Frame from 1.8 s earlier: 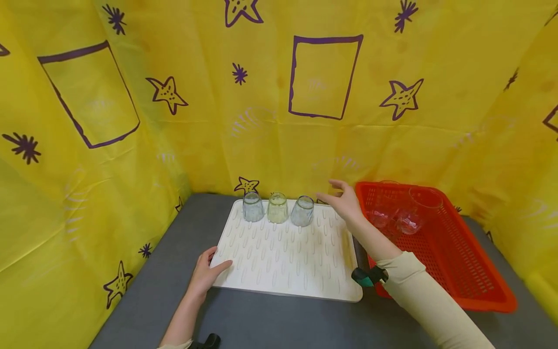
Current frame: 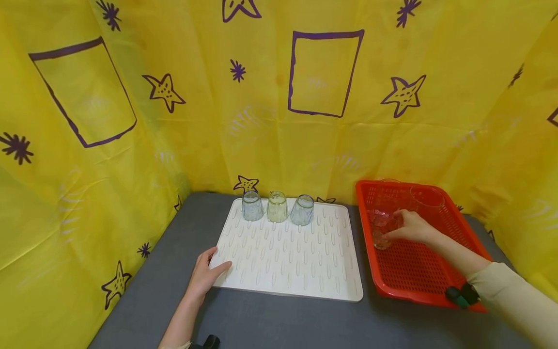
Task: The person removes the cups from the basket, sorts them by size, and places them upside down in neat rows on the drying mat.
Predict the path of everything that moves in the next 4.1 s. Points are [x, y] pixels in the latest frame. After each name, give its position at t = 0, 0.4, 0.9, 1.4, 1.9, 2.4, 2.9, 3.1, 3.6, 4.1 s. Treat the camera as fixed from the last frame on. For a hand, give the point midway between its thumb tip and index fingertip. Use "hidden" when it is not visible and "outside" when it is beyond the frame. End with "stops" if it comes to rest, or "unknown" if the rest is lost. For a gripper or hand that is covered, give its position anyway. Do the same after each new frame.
small yellow-green glass: [385, 232] [385, 232] [385, 231] [390, 224] [388, 218] [356, 230] [320, 240] [310, 245] [302, 250] [294, 250]
left hand: [218, 258] [218, 258] [218, 258] [217, 258] [221, 254] [255, 243] [285, 244] [291, 247] [296, 252] [288, 249]
right hand: [388, 229] [385, 231] [387, 230] [395, 217] [394, 209] [359, 221] [320, 234] [309, 240] [300, 246] [301, 249]

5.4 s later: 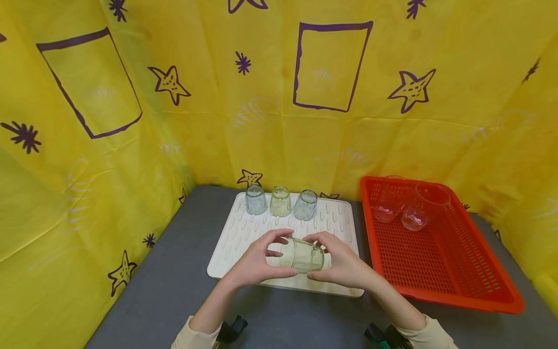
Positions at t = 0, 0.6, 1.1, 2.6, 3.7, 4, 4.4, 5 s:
small yellow-green glass: [303, 255] [299, 249] [300, 246] [334, 213] stops
left hand: [292, 253] [283, 248] [283, 246] [221, 241] [222, 247] stops
right hand: [303, 261] [303, 249] [304, 245] [333, 210] [333, 205] [332, 200] [330, 189] [371, 169]

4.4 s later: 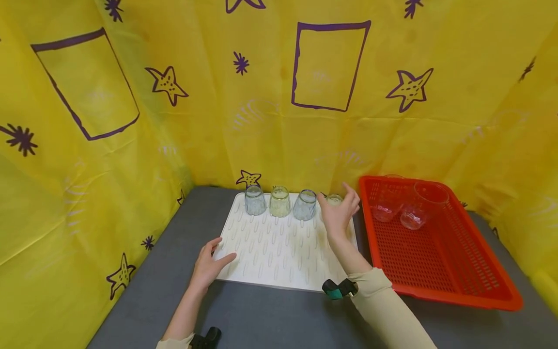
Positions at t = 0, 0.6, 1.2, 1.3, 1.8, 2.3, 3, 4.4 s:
tall clear glass: [422, 206] [422, 206] [422, 206] [422, 206] [422, 206] [424, 205] [430, 206] [396, 192]
right hand: [329, 189] [370, 168] [427, 179] [430, 182] [437, 191] [435, 195] [440, 195] [405, 177]

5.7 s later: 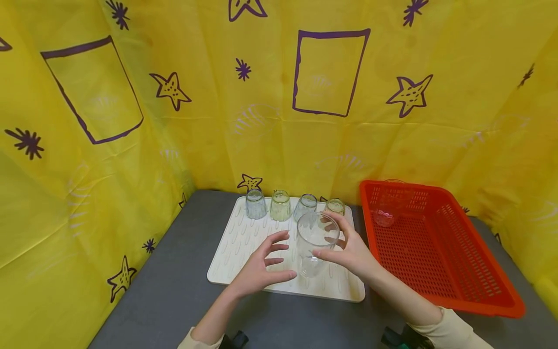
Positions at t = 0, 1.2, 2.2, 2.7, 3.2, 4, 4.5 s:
tall clear glass: [316, 241] [302, 259] [297, 251] [299, 255] [301, 263] [305, 259] [302, 255]
left hand: [288, 254] [296, 258] [288, 251] [284, 249] [283, 255] [277, 253] [272, 251]
right hand: [315, 232] [302, 248] [302, 260] [304, 265] [306, 272] [311, 260] [317, 253]

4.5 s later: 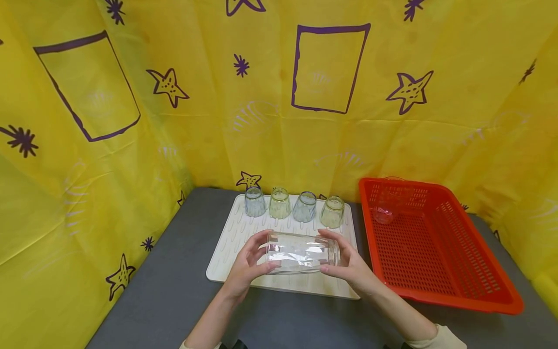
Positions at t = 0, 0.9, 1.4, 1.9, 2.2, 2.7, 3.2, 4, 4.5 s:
tall clear glass: [301, 253] [291, 248] [278, 236] [259, 236] [256, 234] [252, 233] stops
left hand: [271, 249] [258, 246] [229, 253] [223, 260] unknown
right hand: [316, 251] [305, 245] [284, 228] [260, 227] [253, 226] [246, 222] [240, 223] [281, 207] [373, 178]

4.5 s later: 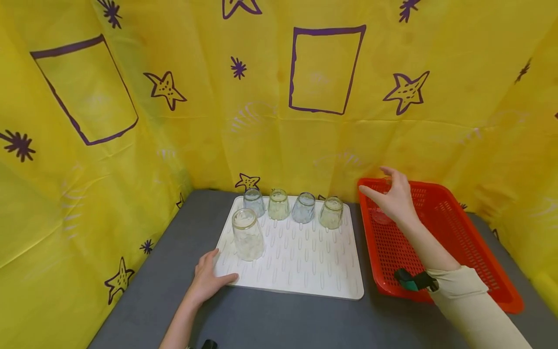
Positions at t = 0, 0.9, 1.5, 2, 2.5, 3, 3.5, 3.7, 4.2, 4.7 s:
tall pink glass: [382, 211] [382, 211] [387, 200] [393, 197] [396, 191] [376, 198] [341, 219] [328, 229] [305, 248] [297, 256]
left hand: [222, 265] [222, 266] [221, 266] [221, 265] [220, 263] [210, 245] [248, 251] [263, 252] [289, 253] [296, 259]
right hand: [371, 178] [397, 189] [398, 189] [401, 183] [405, 175] [385, 182] [345, 205] [332, 216] [306, 238] [296, 250]

